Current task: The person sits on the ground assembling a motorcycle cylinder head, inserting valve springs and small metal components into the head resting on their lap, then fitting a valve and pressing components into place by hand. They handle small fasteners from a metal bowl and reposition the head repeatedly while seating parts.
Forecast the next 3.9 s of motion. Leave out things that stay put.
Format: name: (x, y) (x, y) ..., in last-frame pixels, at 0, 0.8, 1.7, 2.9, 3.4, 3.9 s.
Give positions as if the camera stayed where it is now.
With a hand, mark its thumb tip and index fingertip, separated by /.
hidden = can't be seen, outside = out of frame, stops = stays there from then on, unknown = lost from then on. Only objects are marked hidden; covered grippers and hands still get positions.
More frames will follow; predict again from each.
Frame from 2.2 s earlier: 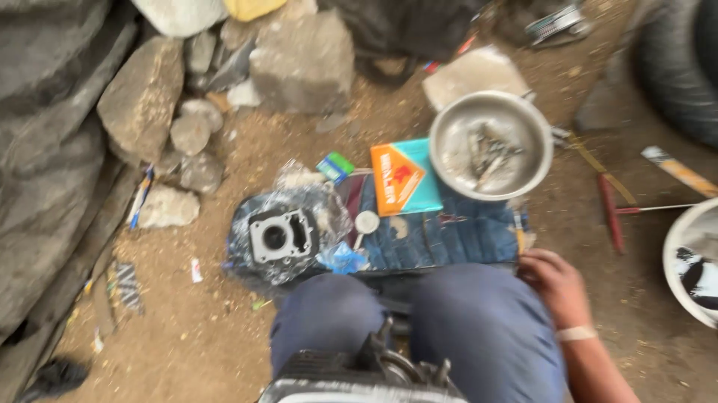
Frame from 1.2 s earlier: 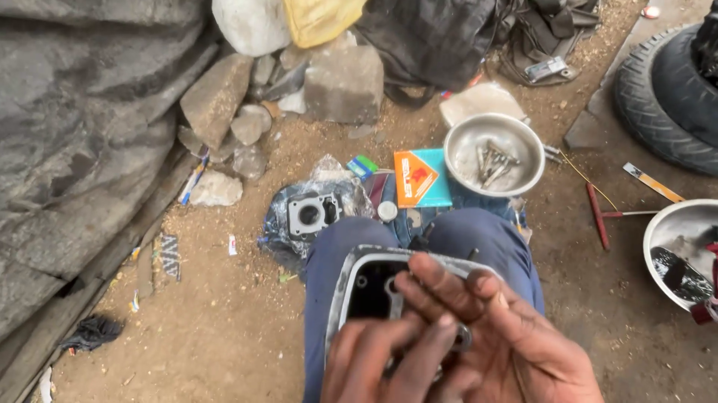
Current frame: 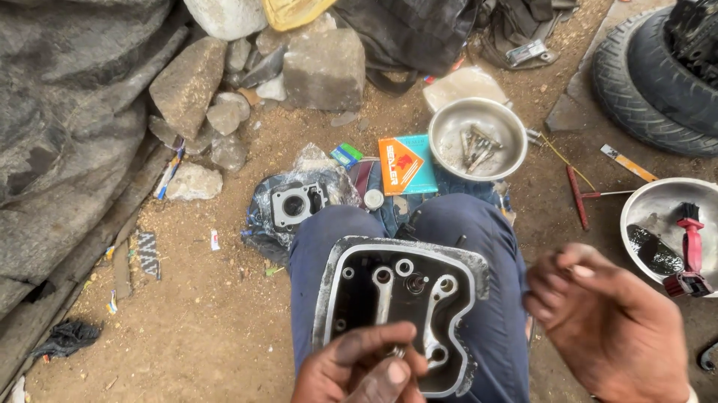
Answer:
small round metal spring retainer: (397, 354) (445, 335) (440, 324) (455, 366) (455, 350) (439, 318)
left hand: (398, 363)/(408, 336) (434, 335)/(442, 315) (423, 334)/(436, 322) (430, 355)/(461, 348) (440, 353)/(461, 340) (432, 337)/(435, 321)
right hand: (580, 277)/(559, 272) (498, 359)/(490, 338) (451, 349)/(446, 331) (493, 390)/(435, 345) (488, 379)/(410, 338) (454, 364)/(448, 336)

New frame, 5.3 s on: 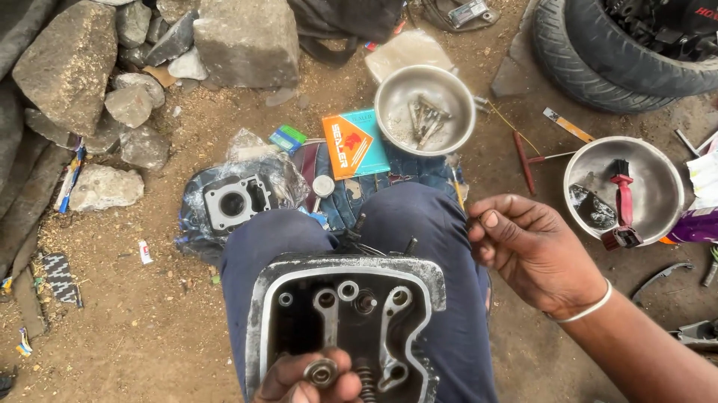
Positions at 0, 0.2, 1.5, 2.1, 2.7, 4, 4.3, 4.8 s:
small round metal spring retainer: (321, 372) (329, 380) (393, 356) (400, 355) (419, 400) hidden hidden hidden
coiled valve spring with yellow mark: hidden hidden hidden hidden hidden hidden (313, 260) (332, 263)
left hand: (306, 383)/(319, 364) (304, 384)/(321, 362) (383, 376)/(381, 348) (392, 379)/(386, 361) outside/(391, 381) (258, 293)/(265, 283) (311, 263)/(302, 243) (340, 266)/(323, 257)
right hand: (492, 215)/(476, 213) (484, 222)/(473, 214) (466, 364)/(454, 351) (408, 366)/(413, 355) (442, 398)/(429, 379) unknown

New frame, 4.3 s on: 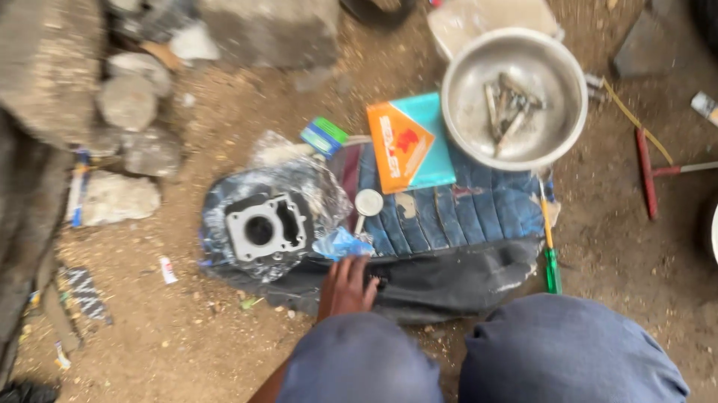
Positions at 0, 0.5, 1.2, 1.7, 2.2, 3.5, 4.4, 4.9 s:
coiled valve spring with yellow mark: (380, 281) (399, 276) hidden hidden hidden outside outside hidden
left hand: (378, 285)/(368, 259) (408, 282)/(388, 268) outside outside outside outside outside outside

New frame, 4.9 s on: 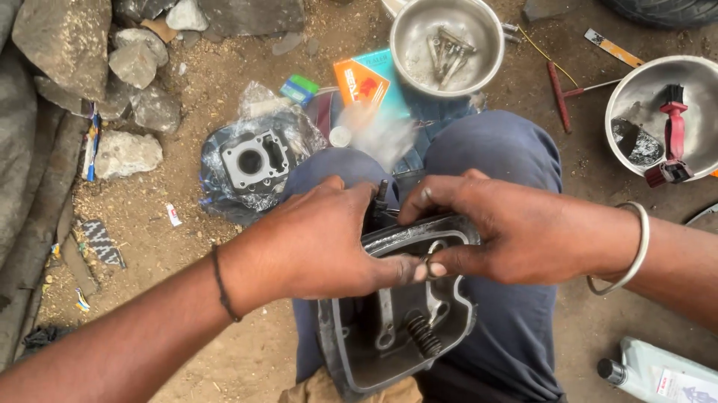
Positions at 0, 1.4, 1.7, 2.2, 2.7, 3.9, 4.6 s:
black finned motorcycle cylinder head: (398, 300) (419, 298) (418, 303) (412, 314) (427, 324) stops
small round metal spring retainer: (427, 268) (433, 255) (439, 258) (449, 262) (489, 252) (514, 248) (509, 245)
left hand: (421, 282)/(369, 215) (388, 280)/(375, 169) (406, 299)/(417, 196) (416, 306)/(429, 203) (430, 299)/(458, 258) (403, 276)/(400, 259) (416, 291)/(416, 276)
right hand: (438, 275)/(409, 227) (453, 271)/(434, 252) (452, 286)/(435, 248) (458, 297)/(441, 250) (496, 280)/(488, 236) (520, 277)/(518, 233) (516, 274)/(510, 227)

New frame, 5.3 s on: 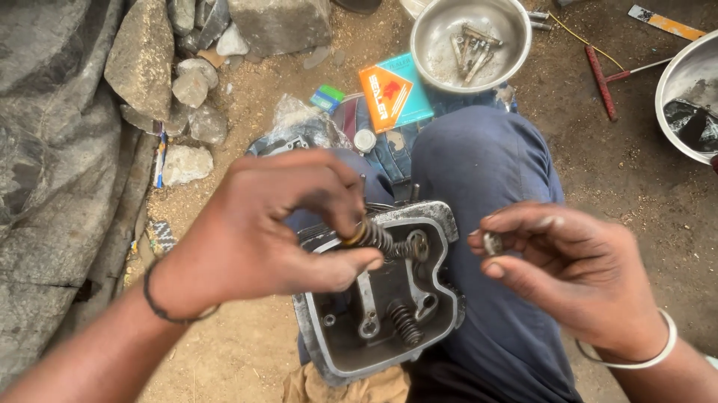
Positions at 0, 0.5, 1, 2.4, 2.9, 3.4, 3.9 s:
small round metal spring retainer: (491, 243) (437, 261) (437, 262) (498, 225) (507, 228) (492, 233) (426, 250)
coiled valve spring with yellow mark: (371, 236) (408, 269) (410, 236) hidden hidden hidden hidden
left hand: (368, 257)/(343, 234) (417, 296)/(427, 226) (402, 268)/(425, 212) unknown
right hand: (500, 269)/(492, 225) (449, 285)/(438, 247) (445, 286)/(436, 251) (498, 245)/(495, 210) (508, 248)/(506, 212) (496, 254)/(492, 216) (433, 279)/(420, 242)

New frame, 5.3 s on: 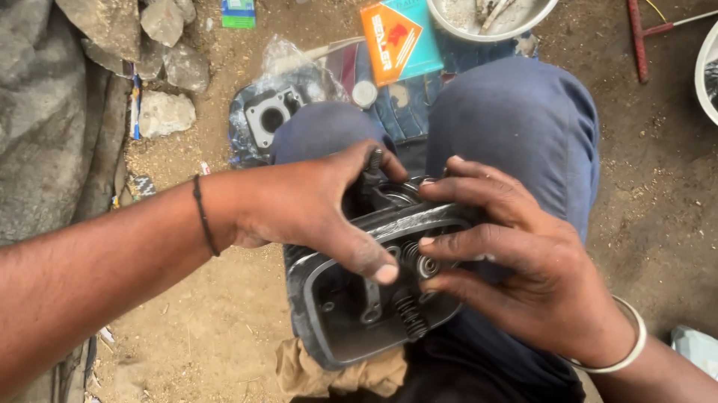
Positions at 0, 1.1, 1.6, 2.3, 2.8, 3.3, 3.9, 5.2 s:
black finned motorcycle cylinder head: (379, 269) (369, 290) (370, 276) (361, 270) (376, 263) (382, 264) (368, 271) (370, 276)
small round metal spring retainer: (427, 266) hidden hidden (392, 320) (388, 323) (386, 313) hidden hidden
coiled valve spring with yellow mark: (414, 254) hidden hidden (382, 306) (380, 307) (379, 296) (378, 286) hidden
left hand: (381, 273)/(396, 187) (367, 352)/(335, 257) (361, 324)/(324, 230) (348, 319)/(336, 254) (363, 327)/(347, 190) (369, 315)/(373, 210) (367, 304)/(366, 206) (377, 310)/(364, 212)
right hand: (431, 291)/(428, 247) (407, 360)/(377, 338) (404, 351)/(372, 320) (399, 329)/(412, 318) (407, 334)/(418, 319) (398, 346)/(407, 299) (389, 331)/(386, 284) (395, 344)/(390, 290)

